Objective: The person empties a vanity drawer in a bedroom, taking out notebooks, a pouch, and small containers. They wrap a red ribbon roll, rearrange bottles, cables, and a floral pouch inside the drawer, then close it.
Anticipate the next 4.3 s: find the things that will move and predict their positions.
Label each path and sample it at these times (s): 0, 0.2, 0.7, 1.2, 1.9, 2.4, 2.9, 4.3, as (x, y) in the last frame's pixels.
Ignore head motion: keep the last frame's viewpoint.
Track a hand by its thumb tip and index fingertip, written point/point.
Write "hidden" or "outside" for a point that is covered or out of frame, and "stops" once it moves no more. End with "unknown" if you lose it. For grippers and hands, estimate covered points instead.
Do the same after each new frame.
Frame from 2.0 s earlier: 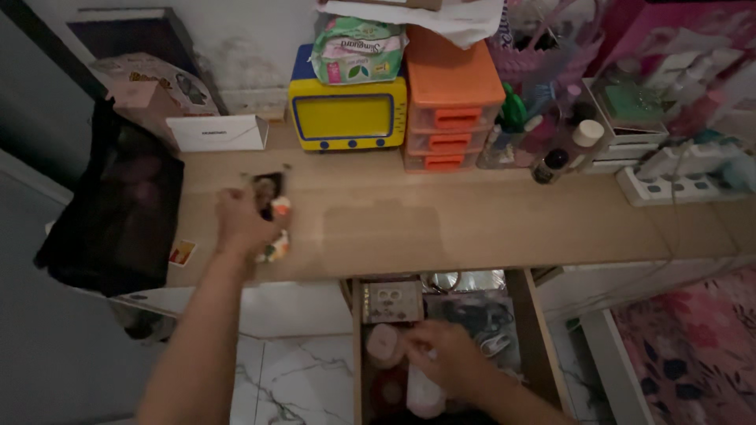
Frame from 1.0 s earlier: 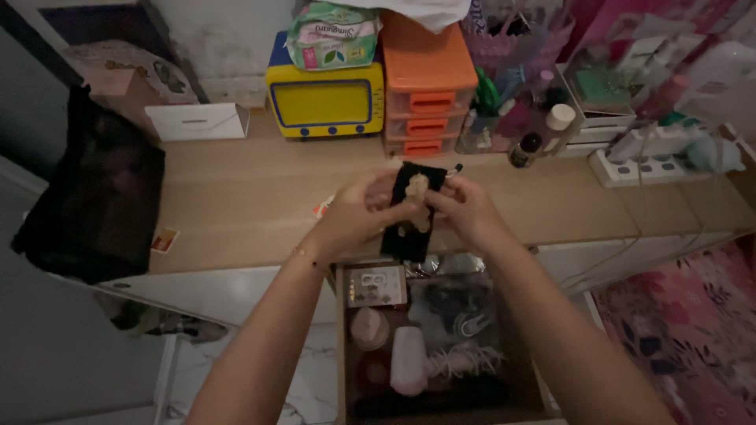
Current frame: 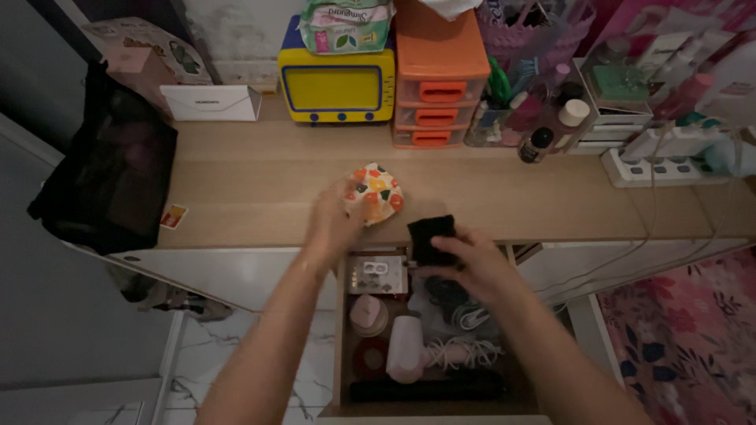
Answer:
small black drawstring pouch: (432, 240) (442, 233) (454, 229) (473, 206) (423, 253) hidden hidden hidden
floral fabric pouch: (373, 195) (368, 197) (372, 196) (382, 222) (420, 281) (426, 292) (426, 271) (388, 320)
left hand: (366, 203)/(361, 180) (346, 198)/(337, 178) (339, 185)/(341, 178) (363, 206)/(374, 193) (400, 277)/(419, 275) (411, 288)/(423, 281) (399, 264)/(402, 248) (382, 314)/(377, 295)
right hand: (437, 241)/(427, 229) (447, 236)/(437, 223) (458, 231)/(451, 218) (477, 210)/(468, 197) (443, 262)/(431, 243) (439, 301)/(423, 286) (460, 264)/(455, 233) (450, 347)/(436, 283)

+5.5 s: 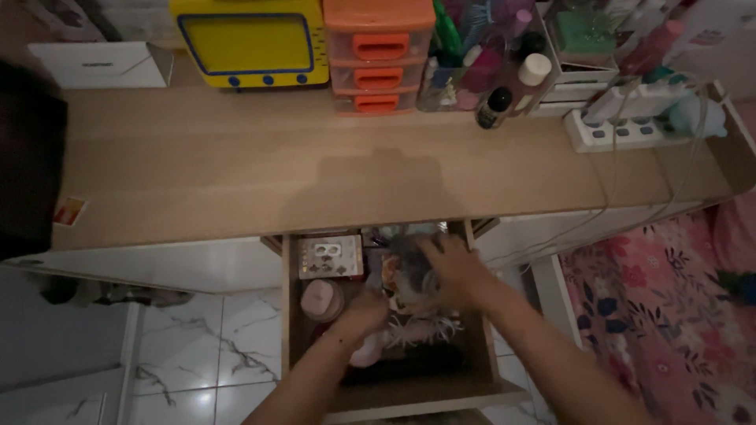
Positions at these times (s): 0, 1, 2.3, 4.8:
left hand: (389, 313)/(394, 296) (383, 308)/(374, 258) (332, 290)/(319, 255) (331, 393)/(322, 325)
right hand: (428, 311)/(419, 237) (412, 313)/(408, 251) (427, 285)/(432, 247) (615, 321)/(648, 275)

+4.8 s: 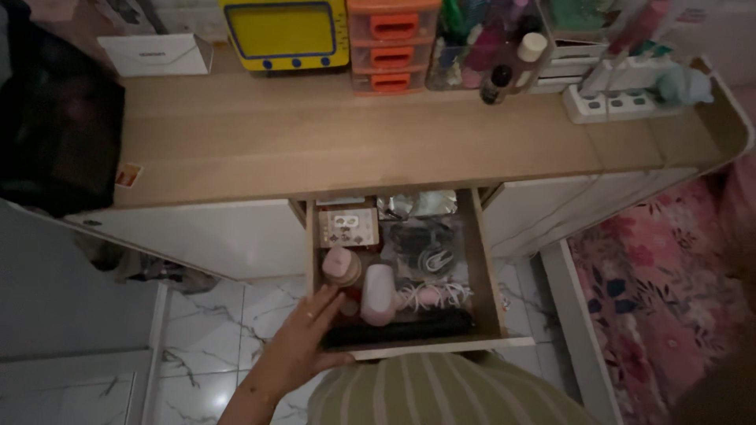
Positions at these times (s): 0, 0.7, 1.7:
wooden drawer with white front: (402, 272) (400, 268) (395, 211)
left hand: (349, 356)/(341, 293) (330, 358)/(354, 333) (338, 234)/(345, 223)
right hand: (607, 260)/(635, 217) (495, 341)/(485, 331) (470, 224)/(463, 215)

